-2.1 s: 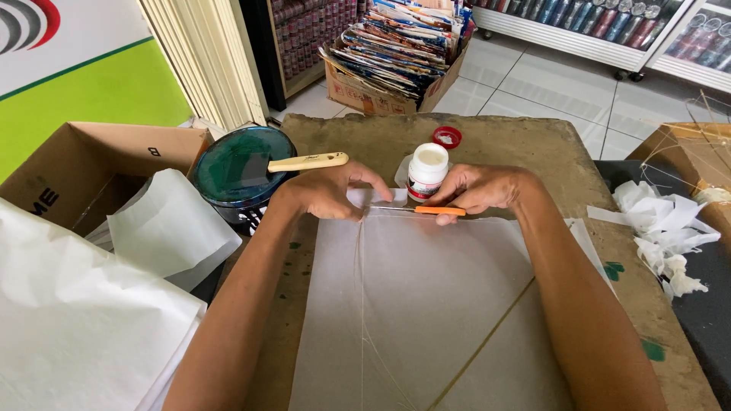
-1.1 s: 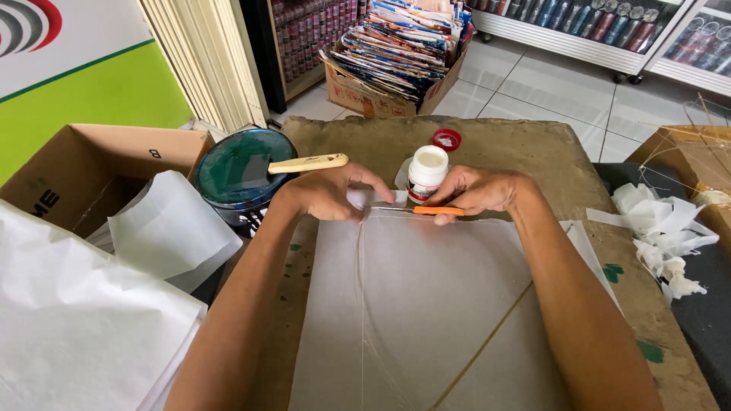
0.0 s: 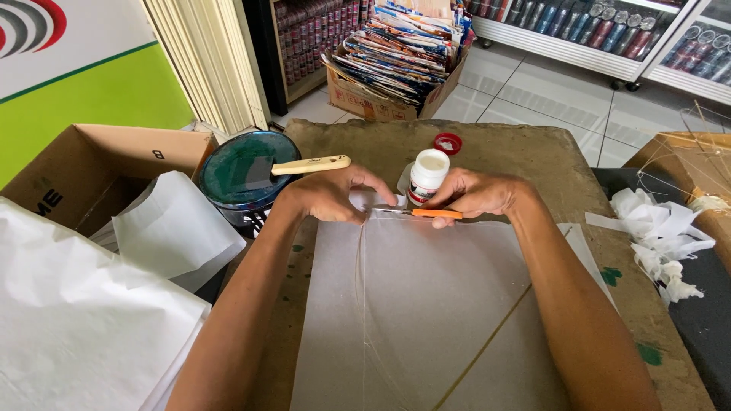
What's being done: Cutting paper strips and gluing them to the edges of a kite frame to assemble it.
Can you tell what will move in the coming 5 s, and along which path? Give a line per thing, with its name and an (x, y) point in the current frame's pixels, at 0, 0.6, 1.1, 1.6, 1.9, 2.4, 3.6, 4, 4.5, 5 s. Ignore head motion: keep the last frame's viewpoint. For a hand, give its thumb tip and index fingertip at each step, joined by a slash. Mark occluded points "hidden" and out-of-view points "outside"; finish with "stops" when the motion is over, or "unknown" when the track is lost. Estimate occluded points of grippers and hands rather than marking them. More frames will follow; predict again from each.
orange-handled scissors: (417, 212) (417, 212) (415, 210) (412, 211) (410, 211) (403, 212) (397, 213) stops
white paper kite with bamboo frame: (452, 335) (453, 336) (453, 337) (452, 336) (452, 337) (451, 341) (452, 343) (453, 347) stops
left hand: (370, 223)/(402, 205) (369, 221)/(404, 205) (369, 221)/(404, 206) (369, 221)/(405, 206) (370, 222)/(405, 207) (368, 224)/(401, 209) (367, 225)/(400, 208) (367, 226)/(398, 202) (365, 207)/(356, 187) (361, 229)/(346, 208)
right hand: (434, 229)/(415, 217) (433, 230)/(415, 216) (431, 229)/(414, 216) (428, 228)/(410, 215) (424, 228)/(406, 215) (418, 233)/(402, 220) (410, 234)/(394, 218) (407, 235)/(391, 218) (412, 239)/(396, 216) (408, 239)/(392, 221)

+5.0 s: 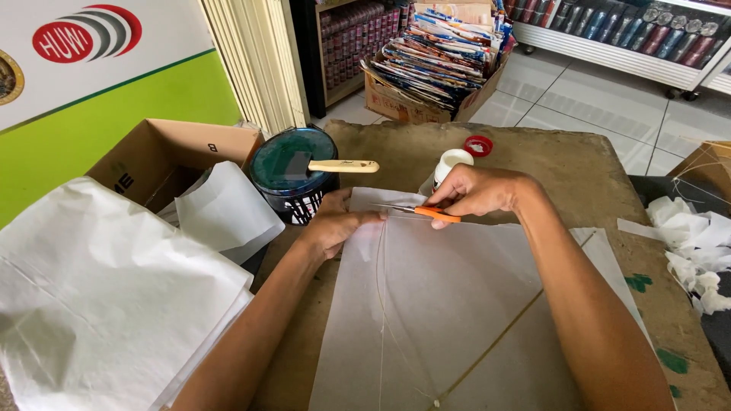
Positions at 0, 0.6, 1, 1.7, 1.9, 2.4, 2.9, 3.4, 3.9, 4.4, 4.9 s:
orange-handled scissors: (420, 210) (421, 204) (430, 202) (436, 208) (435, 209) (433, 210) (430, 210) (430, 212) (426, 211) stops
wooden-handled brush: (329, 166) (329, 166) (329, 166) (322, 180) stops
white paper kite with bamboo frame: (473, 336) (477, 333) (486, 336) (488, 339) (488, 340) (487, 341) (488, 343) stops
left hand: (387, 218)/(375, 199) (392, 220)/(380, 196) (396, 227)/(366, 162) (402, 231)/(403, 189) (404, 234)/(403, 189) (404, 236)/(402, 189) (406, 239)/(405, 191) stops
right hand: (431, 230)/(417, 213) (433, 220)/(419, 209) (445, 216)/(426, 209) (451, 223)/(431, 215) (450, 224)/(430, 213) (448, 226)/(428, 214) (444, 228)/(424, 215) (445, 229)/(425, 216) (441, 230)/(424, 216) stops

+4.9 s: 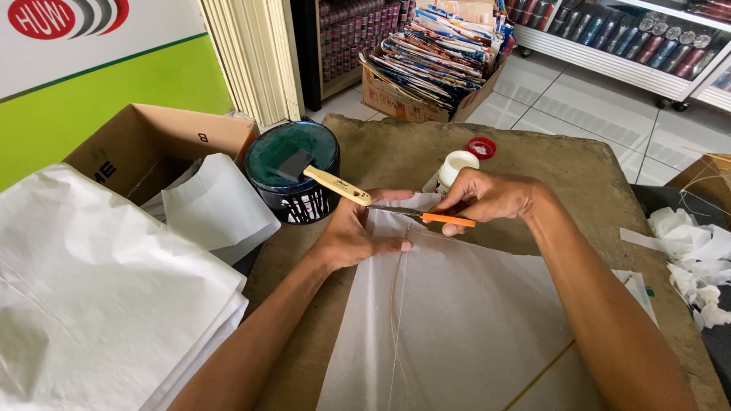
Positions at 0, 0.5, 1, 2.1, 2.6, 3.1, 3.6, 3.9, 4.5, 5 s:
orange-handled scissors: (427, 217) (427, 217) (427, 215) (482, 208) (530, 227) (540, 219) (527, 217) stops
wooden-handled brush: (322, 178) (322, 178) (322, 178) (322, 178) (320, 209) (313, 220) (313, 220) (313, 220) (314, 216) (325, 147)
white paper kite with bamboo frame: (495, 360) (494, 360) (495, 360) (483, 353) (472, 348) stops
left hand: (412, 249)/(413, 194) (411, 249)/(411, 191) (411, 249)/(410, 190) (396, 246)/(393, 188) (392, 241)/(384, 187) (392, 240)/(388, 190) (393, 239)/(387, 186) (391, 240)/(385, 188) (388, 229)/(384, 190) (384, 229)/(381, 182)
right hand: (445, 238)/(427, 224) (442, 238)/(425, 223) (444, 236)/(426, 222) (494, 237)/(475, 208) (537, 255)/(533, 221) (549, 238)/(542, 230) (543, 238)/(535, 212) (486, 210)/(485, 202) (333, 180)/(352, 162) (362, 128)/(369, 120)

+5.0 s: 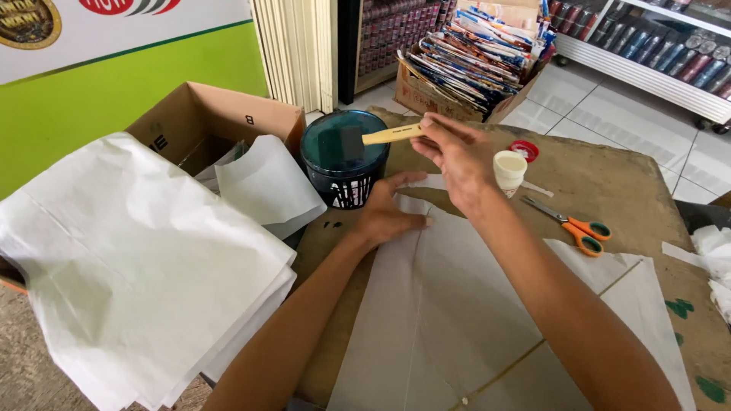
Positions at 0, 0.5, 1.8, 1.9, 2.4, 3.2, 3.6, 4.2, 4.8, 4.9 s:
white paper strip: (434, 182) (434, 182) (434, 182) (441, 184) (428, 184) (537, 88) (572, 217) (541, 254) (517, 251) (516, 256)
left hand: (426, 221)/(426, 176) (428, 223)/(427, 178) (461, 206)/(475, 181) (486, 206)/(491, 186) (470, 194)/(459, 179) (639, 99)/(675, 101) (659, 225)/(664, 222) (645, 243)/(638, 249) (635, 244)/(636, 251) (645, 245)/(629, 244)
right hand: (420, 121)/(426, 113) (432, 130)/(437, 123) (574, 277)/(568, 256) (571, 278)/(567, 258) (583, 273)/(574, 258) (604, 266)/(602, 245) (633, 258)/(664, 237) (651, 261)/(665, 246) (649, 266)/(668, 251) (644, 266)/(661, 252)

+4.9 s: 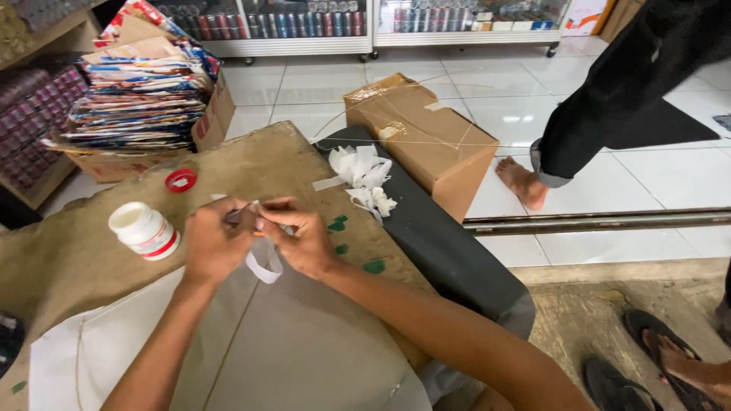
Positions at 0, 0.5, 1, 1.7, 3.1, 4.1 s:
white paper strip: (263, 253) (269, 256) (263, 249) (267, 232) (262, 222) (256, 232)

